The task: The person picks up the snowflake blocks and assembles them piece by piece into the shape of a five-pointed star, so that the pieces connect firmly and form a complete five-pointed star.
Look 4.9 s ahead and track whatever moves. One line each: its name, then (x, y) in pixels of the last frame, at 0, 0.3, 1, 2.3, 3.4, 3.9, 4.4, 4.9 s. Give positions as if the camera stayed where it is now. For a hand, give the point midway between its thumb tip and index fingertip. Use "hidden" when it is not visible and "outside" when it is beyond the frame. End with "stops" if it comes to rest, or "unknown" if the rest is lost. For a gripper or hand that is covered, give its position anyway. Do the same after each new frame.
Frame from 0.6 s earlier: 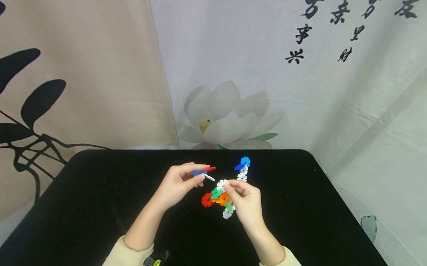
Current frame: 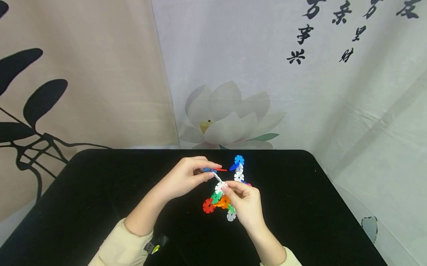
large multicolored snowflake block assembly: (227, 192) (227, 193) (228, 193) (220, 196) (209, 197) (209, 197) (211, 196) (215, 200)
small blue, red and white snowflake section: (213, 171) (214, 171) (214, 173) (207, 170) (195, 172) (196, 173) (201, 176) (205, 178)
pink snowflake block: hidden hidden (223, 188) (223, 188) hidden (243, 169) (227, 184) (223, 185)
left hand: (213, 173) (215, 176) (217, 178) (209, 175) (197, 175) (196, 172) (202, 178) (205, 180)
right hand: (218, 186) (217, 188) (217, 190) (235, 176) (222, 187) (239, 168) (225, 183) (220, 186)

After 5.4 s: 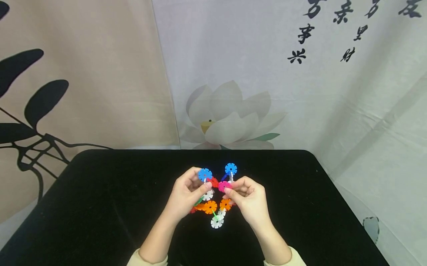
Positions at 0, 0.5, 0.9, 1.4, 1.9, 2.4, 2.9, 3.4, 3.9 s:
small blue, red and white snowflake section: (207, 178) (209, 181) (207, 181) (212, 184) (210, 189) (205, 185) (206, 187) (202, 185) (199, 184)
pink snowflake block: (225, 187) (225, 188) (223, 187) (226, 193) (225, 196) (221, 189) (222, 192) (217, 189) (215, 186)
left hand: (206, 180) (209, 185) (208, 184) (212, 186) (214, 191) (213, 186) (214, 190) (210, 188) (207, 186)
right hand: (222, 188) (224, 190) (222, 187) (231, 176) (231, 180) (228, 180) (228, 183) (224, 185) (229, 177)

